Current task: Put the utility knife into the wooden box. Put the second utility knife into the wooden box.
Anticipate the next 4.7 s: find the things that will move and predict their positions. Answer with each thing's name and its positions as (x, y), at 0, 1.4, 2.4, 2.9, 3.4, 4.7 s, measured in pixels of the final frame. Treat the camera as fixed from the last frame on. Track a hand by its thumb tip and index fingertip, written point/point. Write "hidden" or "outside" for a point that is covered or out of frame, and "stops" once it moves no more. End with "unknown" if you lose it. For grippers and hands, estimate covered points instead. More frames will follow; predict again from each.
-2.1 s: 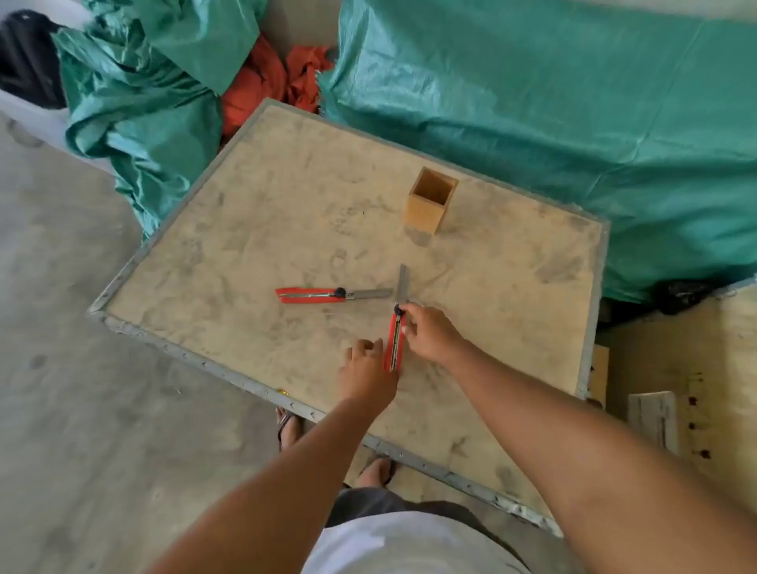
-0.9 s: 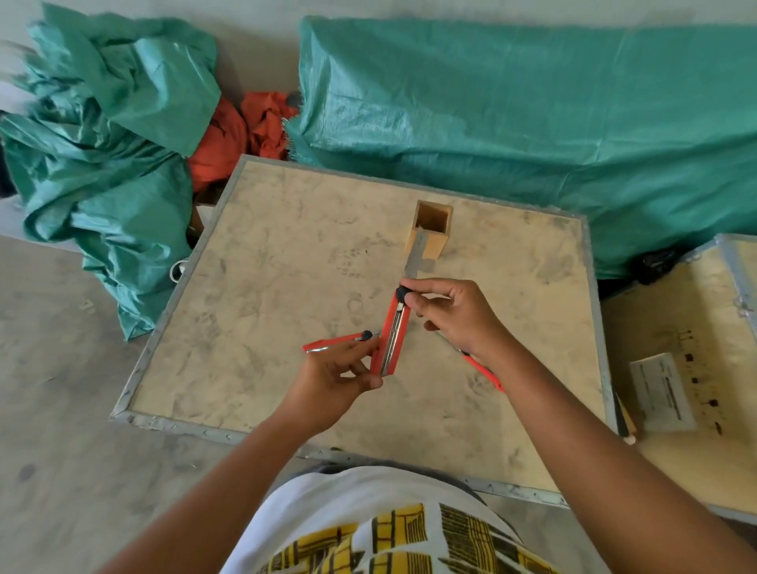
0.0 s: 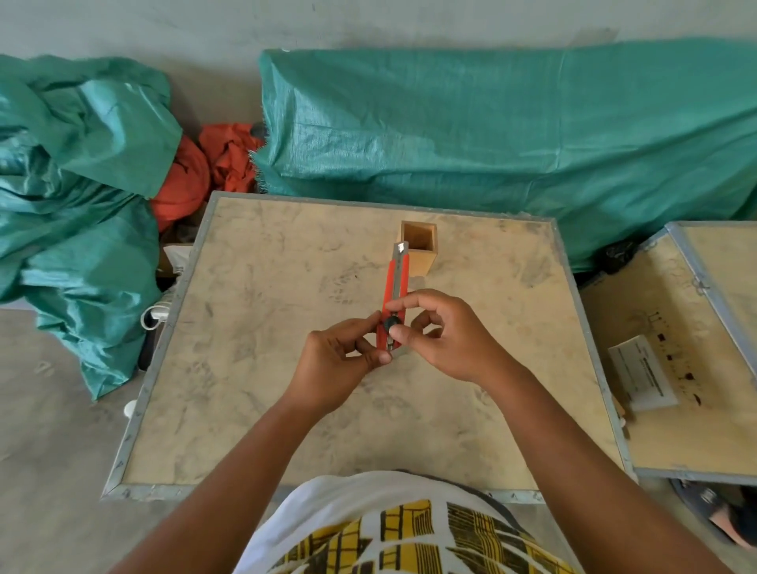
red utility knife: (395, 296) (448, 212) (428, 233) stops
red utility knife: (348, 372) (348, 372) (348, 372) (353, 371) (356, 375) (475, 318)
left hand: (387, 357)/(384, 313) (422, 250)/(412, 219) (397, 275)/(387, 255) (345, 388)/(341, 359) (339, 398)/(348, 376) (479, 382)/(473, 332)
right hand: (391, 330)/(387, 311) (447, 222)/(447, 208) (432, 269)/(430, 254) (383, 375)/(383, 356) (371, 358)/(373, 353) (479, 350)/(468, 334)

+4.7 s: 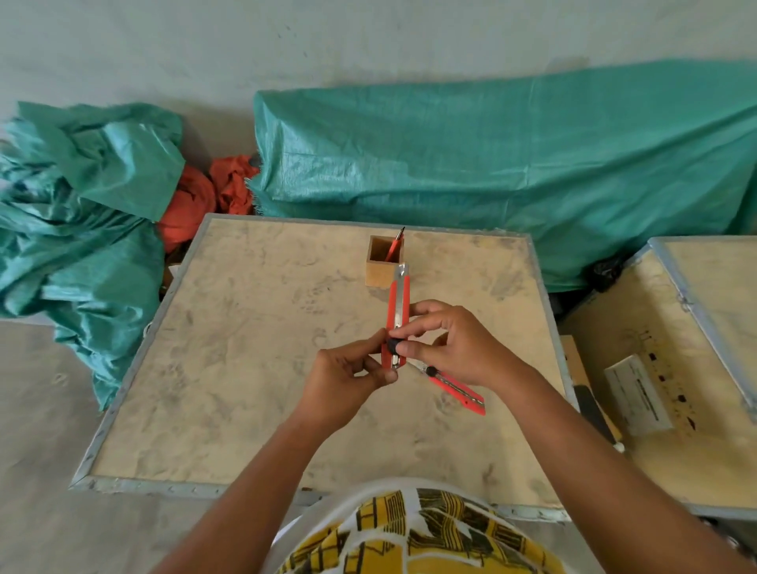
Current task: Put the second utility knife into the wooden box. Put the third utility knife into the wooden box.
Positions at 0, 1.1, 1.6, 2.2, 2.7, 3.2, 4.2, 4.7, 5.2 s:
red utility knife: (397, 316) (391, 266) (391, 233) (382, 235) stops
red utility knife: (452, 388) (452, 388) (452, 388) (452, 388) (452, 388) (452, 388) (446, 396) (423, 331) (401, 300)
left hand: (397, 376)/(390, 328) (387, 327)/(385, 281) (376, 272)/(381, 240) (383, 257)/(381, 238) (381, 256)/(379, 236) (415, 333)/(410, 316) (418, 370)/(420, 353) (413, 368)/(412, 342) (385, 337)/(390, 311)
right hand: (398, 345)/(388, 330) (382, 299)/(393, 289) (394, 245)/(391, 230) (390, 241)/(381, 231) (401, 255)/(394, 243) (451, 342)/(441, 330) (448, 378)/(429, 363) (429, 319)/(429, 288) (404, 326)/(401, 317)

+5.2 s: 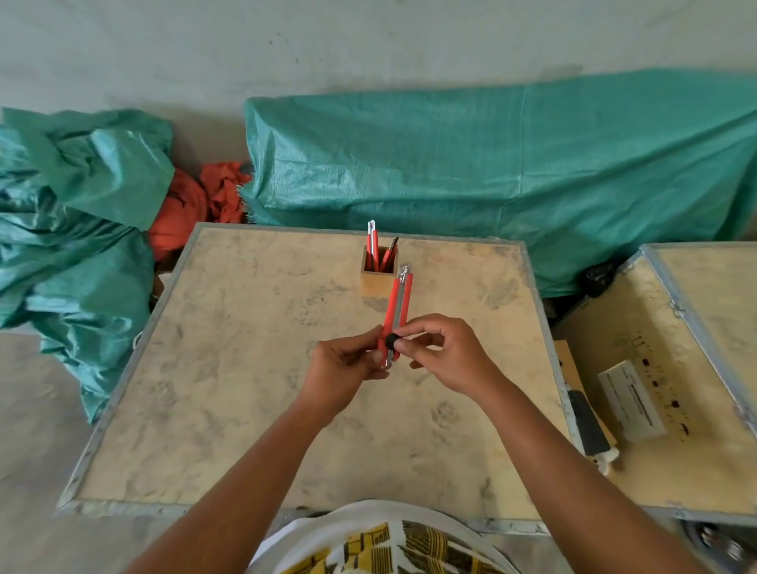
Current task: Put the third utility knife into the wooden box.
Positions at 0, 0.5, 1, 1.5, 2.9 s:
red utility knife: (396, 316) (398, 306) (401, 299) (406, 293) (391, 257)
left hand: (380, 355)/(385, 328) (382, 350)/(386, 321) (387, 346)/(389, 317) (387, 337)/(391, 310) (382, 269)/(372, 247)
right hand: (399, 343)/(396, 334) (396, 338)/(397, 327) (402, 334)/(398, 311) (410, 308)/(407, 291) (397, 263)/(392, 249)

